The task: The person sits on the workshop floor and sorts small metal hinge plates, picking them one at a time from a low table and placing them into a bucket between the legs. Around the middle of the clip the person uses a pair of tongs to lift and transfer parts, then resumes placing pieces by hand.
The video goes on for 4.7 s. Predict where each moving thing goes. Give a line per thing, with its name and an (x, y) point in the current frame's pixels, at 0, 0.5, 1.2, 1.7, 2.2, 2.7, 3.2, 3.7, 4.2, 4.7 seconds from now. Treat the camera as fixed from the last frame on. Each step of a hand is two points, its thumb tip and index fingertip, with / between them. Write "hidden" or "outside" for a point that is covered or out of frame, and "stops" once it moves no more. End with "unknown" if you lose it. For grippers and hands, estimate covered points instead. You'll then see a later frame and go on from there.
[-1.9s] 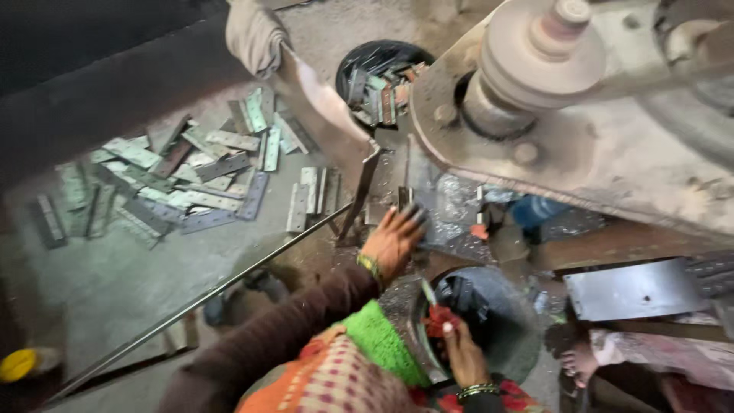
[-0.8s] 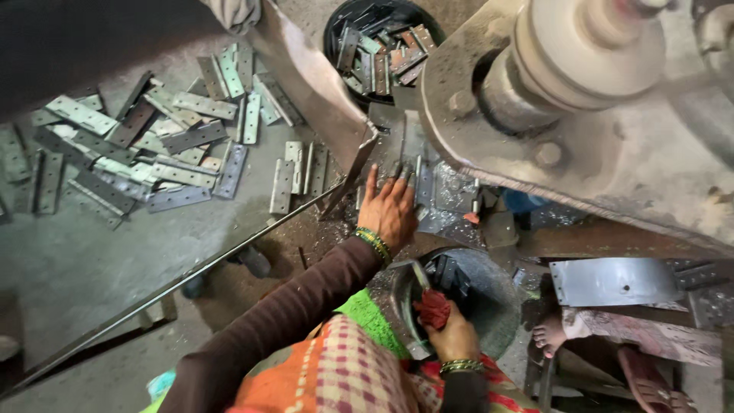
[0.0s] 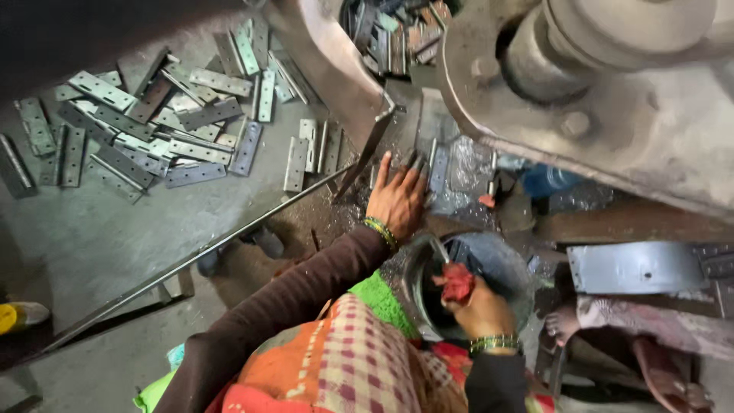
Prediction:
crank handle wrapped in red cloth: (455, 282) (453, 287) (454, 288) (457, 283) (458, 284) (456, 284) (453, 288) (446, 292) stops
grey steel hinge: (435, 168) (436, 165) (439, 139) (438, 141) (436, 140) (437, 143) (438, 139) (436, 139) (438, 141) (439, 133)
left hand: (416, 201)/(417, 181) (419, 197)/(424, 169) (422, 174)/(429, 147) (422, 173)/(427, 155) (422, 174)/(425, 161) (420, 180)/(426, 157) (421, 175)/(426, 153) (417, 178)/(428, 150) (415, 189)/(427, 157) (424, 170)/(433, 144)
right hand: (449, 307)/(465, 286) (441, 306)/(457, 284) (445, 308)/(464, 289) (449, 310)/(469, 289) (452, 308)/(469, 289) (451, 306)/(471, 288) (441, 306)/(460, 288) (435, 307)/(451, 278) (433, 300)/(444, 281) (428, 303)/(442, 284)

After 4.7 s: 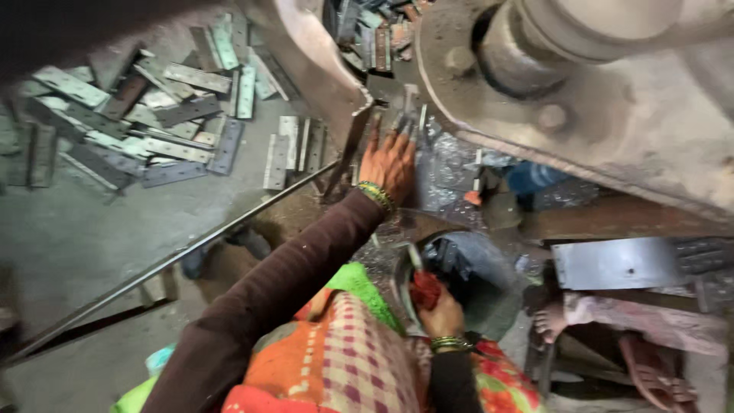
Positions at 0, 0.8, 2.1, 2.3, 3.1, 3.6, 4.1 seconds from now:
crank handle wrapped in red cloth: (425, 288) (440, 279) (421, 285) (421, 286) (438, 285) stops
grey steel hinge: (422, 126) (422, 140) (430, 206) (421, 172) (423, 155) stops
left hand: (407, 163)/(416, 137) (418, 193)/(405, 150) (415, 216)/(429, 209) (415, 188)/(419, 170) (419, 181)/(412, 154) (413, 195)/(411, 170) (408, 192)/(409, 167)
right hand: (412, 298)/(426, 279) (427, 296)/(445, 280) (414, 294)/(422, 286) (414, 301)/(429, 283) (424, 302)/(445, 285) (429, 302)/(446, 284) (433, 306)/(442, 287)

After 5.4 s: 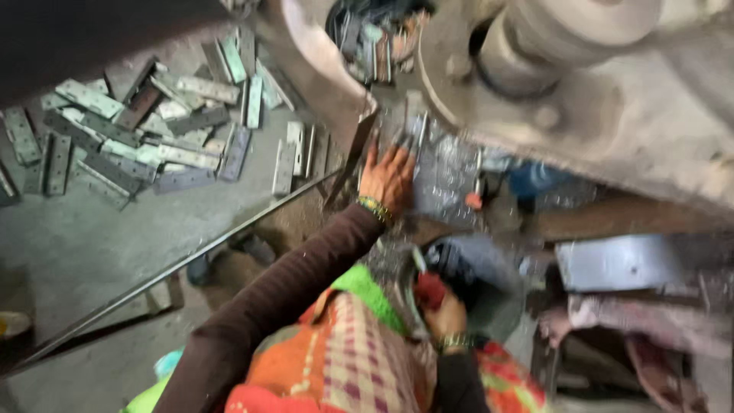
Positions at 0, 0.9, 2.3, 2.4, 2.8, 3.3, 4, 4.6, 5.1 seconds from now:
crank handle wrapped in red cloth: (430, 289) (436, 285) (428, 288) (429, 287) (429, 288) (428, 287) (429, 288) (444, 280) (444, 279)
grey steel hinge: (422, 138) (418, 110) hidden hidden hidden hidden hidden hidden hidden
steel hinge with pale leaf: (283, 168) (283, 168) (270, 159) (271, 159) (265, 174) (288, 191) (420, 183) (421, 175) (421, 170)
left hand: (403, 182)/(411, 154) (421, 174)/(420, 141) (262, 171)/(250, 164) (262, 171)/(252, 164) (270, 177)/(267, 174) (270, 192)/(261, 191) (407, 193)/(394, 166) (417, 206)/(410, 170) (409, 198)/(403, 176)
right hand: (418, 297)/(428, 286) (427, 302)/(442, 280) (418, 300)/(431, 282) (418, 300)/(432, 282) (418, 300)/(430, 282) (418, 300)/(431, 281) (418, 302)/(433, 284) (436, 303)/(453, 285) (438, 302)/(442, 286)

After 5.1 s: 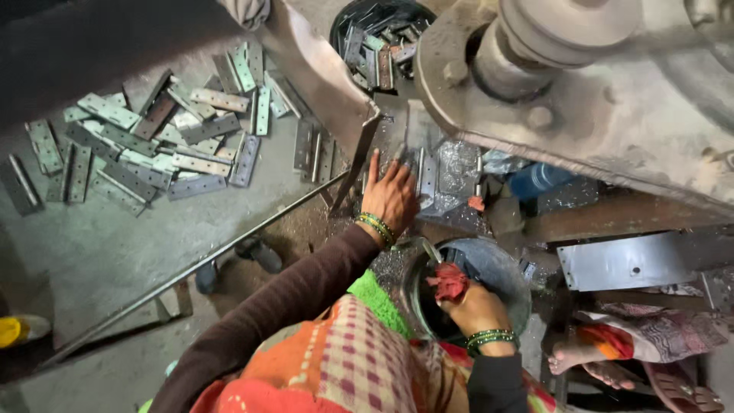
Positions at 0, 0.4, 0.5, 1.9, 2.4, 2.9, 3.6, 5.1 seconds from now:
crank handle wrapped in red cloth: (448, 282) (442, 288) (447, 283) (435, 292) (435, 294) (432, 292) (431, 294) (448, 282)
steel hinge with pale leaf: (423, 174) (425, 173) (423, 175) (423, 156) (425, 148) (426, 144) (425, 136) (422, 171)
left hand: (412, 201)/(405, 180) (415, 203)/(409, 174) (414, 204)/(408, 175) (413, 188)/(417, 167) (409, 182)/(416, 154) (410, 176)/(417, 155) (419, 159)/(419, 134) (406, 203)/(415, 168)
right hand: (442, 305)/(447, 290) (432, 303)/(440, 284) (439, 305)/(443, 287) (424, 305)/(434, 287) (426, 303)/(438, 286) (427, 307)/(436, 286) (425, 303)/(433, 284) (446, 307)/(452, 286)

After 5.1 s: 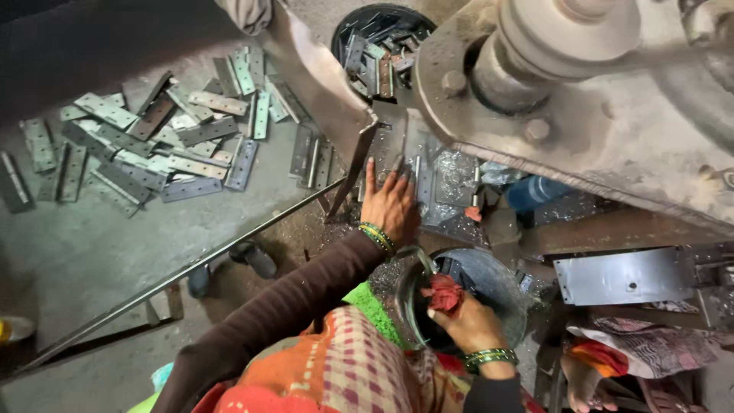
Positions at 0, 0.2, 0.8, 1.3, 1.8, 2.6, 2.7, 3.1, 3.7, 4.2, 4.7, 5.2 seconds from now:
crank handle wrapped in red cloth: (444, 293) (428, 302) (430, 303) (432, 304) (429, 303) (437, 302) (442, 300) (431, 303) stops
steel hinge with pale leaf: (420, 180) (421, 177) (423, 164) (425, 151) (423, 153) (424, 142) (423, 141) (422, 145) hidden hidden hidden hidden
steel hinge with dark leaf: (306, 154) (306, 154) (306, 154) (306, 154) (306, 154) (306, 154) (306, 154) (306, 154) (306, 154) (294, 163) (368, 212) (410, 203)
left hand: (403, 212)/(413, 177) (408, 213)/(408, 175) (410, 197)/(413, 177) (410, 189)/(414, 167) (400, 203)/(407, 180) (408, 191)/(414, 167) (405, 193)/(410, 174) (411, 194)/(417, 175) (331, 207)/(335, 185) (293, 176)/(280, 159) (362, 231)/(365, 212) (387, 225)/(410, 191)
right hand: (441, 318)/(448, 296) (422, 314)/(428, 293) (418, 310)/(429, 296) (422, 311)/(435, 294) (419, 314)/(428, 291) (428, 317)/(438, 298) (434, 320)/(441, 302) (422, 312)/(430, 292) (419, 313)/(430, 294) stops

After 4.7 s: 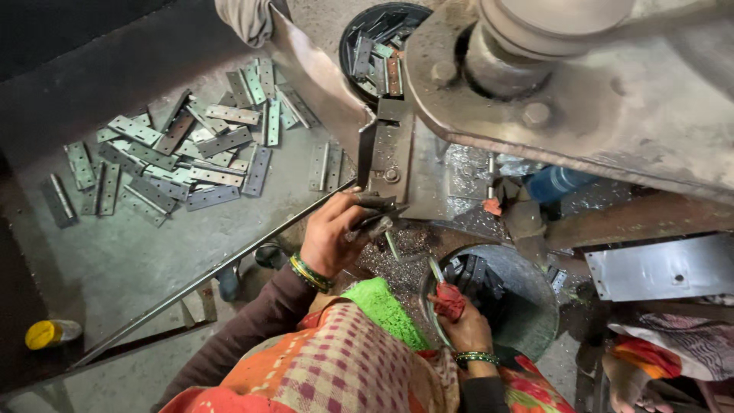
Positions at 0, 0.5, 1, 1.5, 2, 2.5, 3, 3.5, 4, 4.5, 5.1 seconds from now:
crank handle wrapped in red cloth: (447, 301) (449, 300) (449, 301) (449, 301) (455, 303) (453, 302) (457, 299) stops
steel hinge with dark leaf: (373, 211) (419, 200) (423, 205) (421, 193) (434, 177) (431, 176) (430, 176) (435, 164) (435, 154) (434, 148) (436, 171)
left hand: (372, 230)/(373, 211) (401, 224)/(421, 188) (406, 224)/(440, 197) (431, 224)/(420, 179) (425, 204)/(424, 170) (419, 210)/(423, 181) (415, 209)/(418, 183) (420, 202)/(426, 180) (413, 196)/(421, 167) (420, 171)/(429, 150) (434, 219)/(437, 181)
right hand: (438, 316)/(448, 292) (439, 312)/(450, 293) (441, 314)/(452, 297) (439, 316)/(452, 294) (444, 318)/(460, 295) (448, 316)/(461, 300) (450, 313)/(460, 296) (456, 316)/(468, 300) (459, 317)/(473, 304) (456, 318)/(465, 303) (453, 315)/(469, 298)

